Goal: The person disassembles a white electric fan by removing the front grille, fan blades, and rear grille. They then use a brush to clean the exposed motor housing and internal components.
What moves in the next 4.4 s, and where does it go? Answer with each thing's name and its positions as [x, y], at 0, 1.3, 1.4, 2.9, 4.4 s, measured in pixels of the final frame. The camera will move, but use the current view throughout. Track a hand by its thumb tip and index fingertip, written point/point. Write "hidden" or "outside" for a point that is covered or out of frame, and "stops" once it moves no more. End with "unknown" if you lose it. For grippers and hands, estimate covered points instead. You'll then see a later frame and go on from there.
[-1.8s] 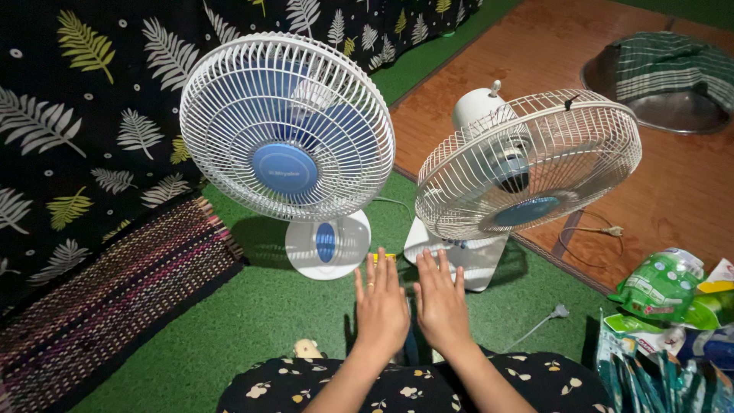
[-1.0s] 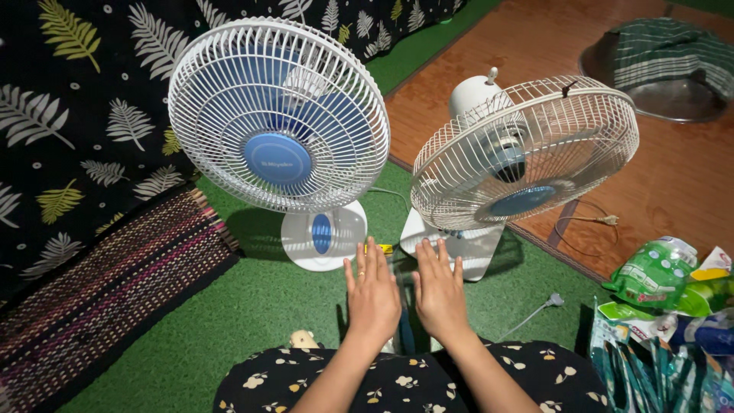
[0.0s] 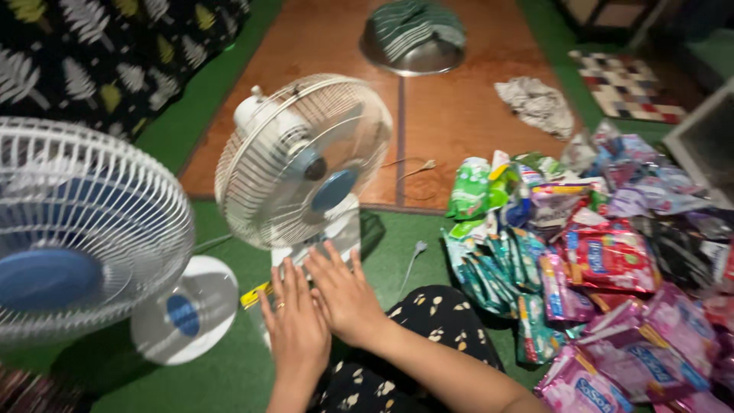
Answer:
cream table fan with wire grille: [305, 172] [317, 173] [315, 173] [319, 161] [319, 161]
black plaid cloth: [679, 250] [679, 250] [679, 250] [670, 251] [461, 346]
left hand: [316, 296]/[296, 267] [291, 215]/[227, 174] [290, 213]/[224, 185] [337, 213]/[285, 193] [333, 257]/[329, 228]
right hand: [314, 295]/[307, 258] [374, 155]/[417, 119] [385, 150]/[416, 128] [680, 284]/[682, 290] [401, 317]/[403, 297]

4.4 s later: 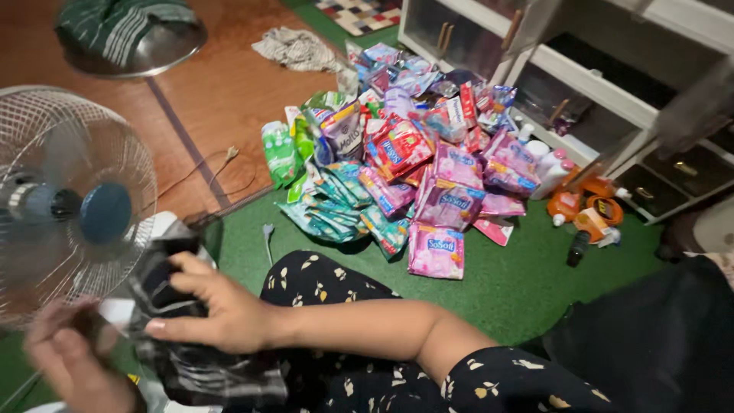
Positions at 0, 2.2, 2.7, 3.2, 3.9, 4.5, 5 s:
black plaid cloth: [195, 327] hidden [153, 363] [146, 390] outside stops
spray bottle with pink nozzle: [445, 122] hidden [129, 380] [98, 397] outside stops
left hand: [84, 334]/[65, 307] outside outside outside outside outside outside

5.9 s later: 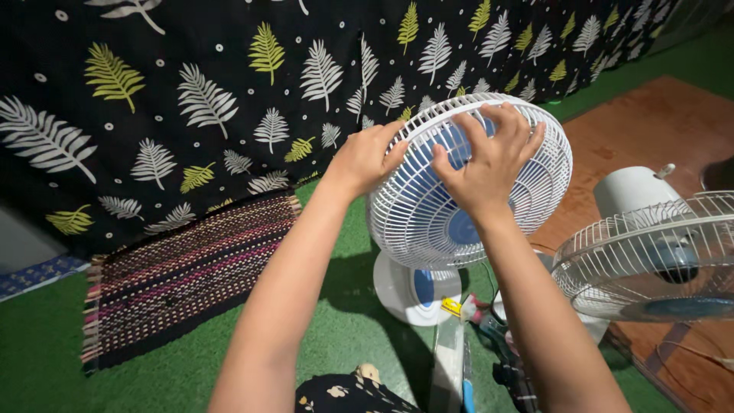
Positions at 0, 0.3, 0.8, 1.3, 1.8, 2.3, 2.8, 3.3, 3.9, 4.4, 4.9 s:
white table fan with blue blades: [459, 202] [463, 202] [464, 202] [464, 202] [467, 203] [471, 206] [480, 211] [479, 208] [476, 204] [480, 205] [474, 200]
left hand: [405, 143]/[402, 121] [406, 140]/[403, 121] [406, 137]/[403, 119] [407, 135]/[406, 118] [407, 135]/[407, 119] [416, 133]/[412, 106] [506, 112]/[493, 108] [508, 112]/[486, 115] [504, 112]/[486, 112] [505, 112]/[491, 108] [506, 107]/[492, 103]
right hand: [435, 148]/[458, 121] [436, 149]/[457, 125] [437, 148]/[458, 127] [440, 149]/[461, 126] [440, 151]/[463, 128] [496, 155]/[547, 117] [488, 164]/[534, 124] [483, 161]/[521, 122] [493, 158]/[531, 116] [486, 161]/[518, 129] [521, 166]/[560, 143]

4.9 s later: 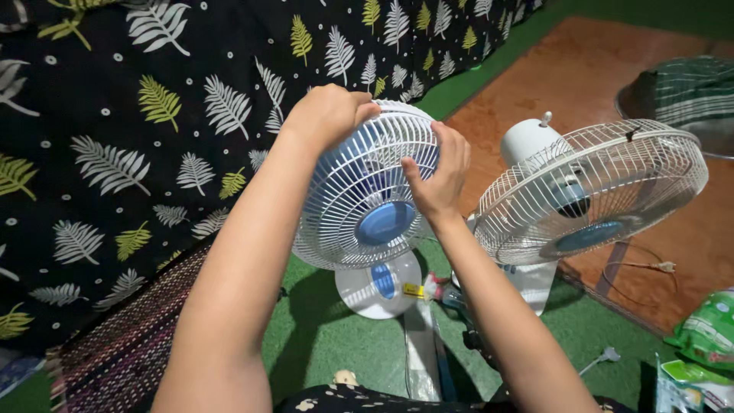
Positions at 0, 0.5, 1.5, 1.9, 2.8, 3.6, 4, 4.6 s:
white table fan with blue blades: [373, 204] [371, 212] [371, 206] [374, 211] [364, 197] [363, 193] [360, 195] [371, 194]
left hand: [379, 109]/[370, 106] [344, 101]/[340, 91] [301, 184]/[304, 164] [306, 192]/[315, 178] [290, 228]/[306, 208] [302, 226]/[299, 209] [298, 233]/[290, 232] [339, 240]/[287, 228]
right hand: [404, 161]/[436, 129] [341, 183]/[358, 137] [325, 188]/[337, 159] [334, 180]/[338, 165] [301, 247]/[296, 229] [319, 251]/[312, 231] [327, 246]/[319, 221] [467, 165]/[452, 173]

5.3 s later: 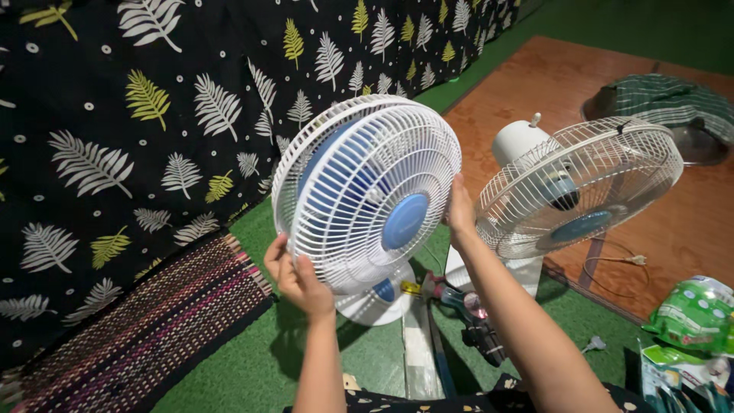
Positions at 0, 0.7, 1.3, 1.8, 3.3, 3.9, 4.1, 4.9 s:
white table fan with blue blades: [367, 204] [348, 210] [347, 213] [347, 214] [340, 223] [345, 230] [345, 229] [346, 235]
white front grille with blue center: [381, 201] [345, 206] [347, 208] [348, 214] [337, 223] [344, 233] [345, 233] [345, 243]
left hand: [300, 258]/[301, 243] [281, 246]/[244, 232] [279, 251]/[249, 243] [285, 258]/[251, 250] [305, 227]/[232, 199] [352, 227]/[309, 156] [351, 217]/[298, 160] [346, 197]/[305, 183]
right hand: [460, 177]/[443, 192] [449, 170]/[438, 162] [437, 155]/[426, 143] [434, 156]/[419, 142] [412, 166]/[403, 165] [409, 162]/[407, 158] [409, 160]/[406, 154] [377, 202]/[389, 164]

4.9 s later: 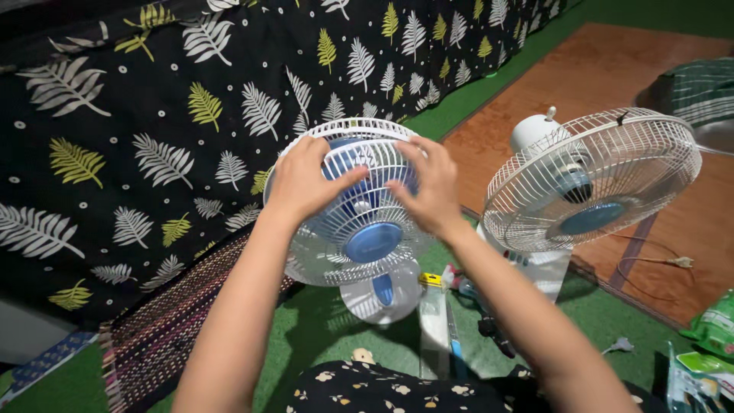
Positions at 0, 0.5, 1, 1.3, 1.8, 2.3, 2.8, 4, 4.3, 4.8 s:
white table fan with blue blades: [360, 212] [360, 212] [360, 212] [359, 209] [358, 205] [357, 193] [354, 195] [401, 186] [389, 181] [390, 185]
white front grille with blue center: [361, 218] [361, 219] [363, 219] [360, 217] [360, 220] [352, 233] [229, 316] [242, 334] stops
left hand: [362, 175]/[326, 162] [362, 175]/[333, 161] [364, 187]/[342, 160] [360, 191]/[344, 144] [356, 198]/[337, 147] [353, 245]/[330, 175] [245, 331]/[204, 315] [310, 260]/[285, 246] [351, 201]/[328, 191] [349, 215]/[338, 208]
right hand: [391, 181]/[405, 146] [396, 185]/[415, 143] [437, 179]/[441, 161] [444, 184]/[440, 168] [442, 171]/[435, 158] [442, 171]/[433, 157] [417, 245]/[426, 231] [455, 208]/[452, 217] [431, 222]/[439, 220] [393, 194]/[392, 184]

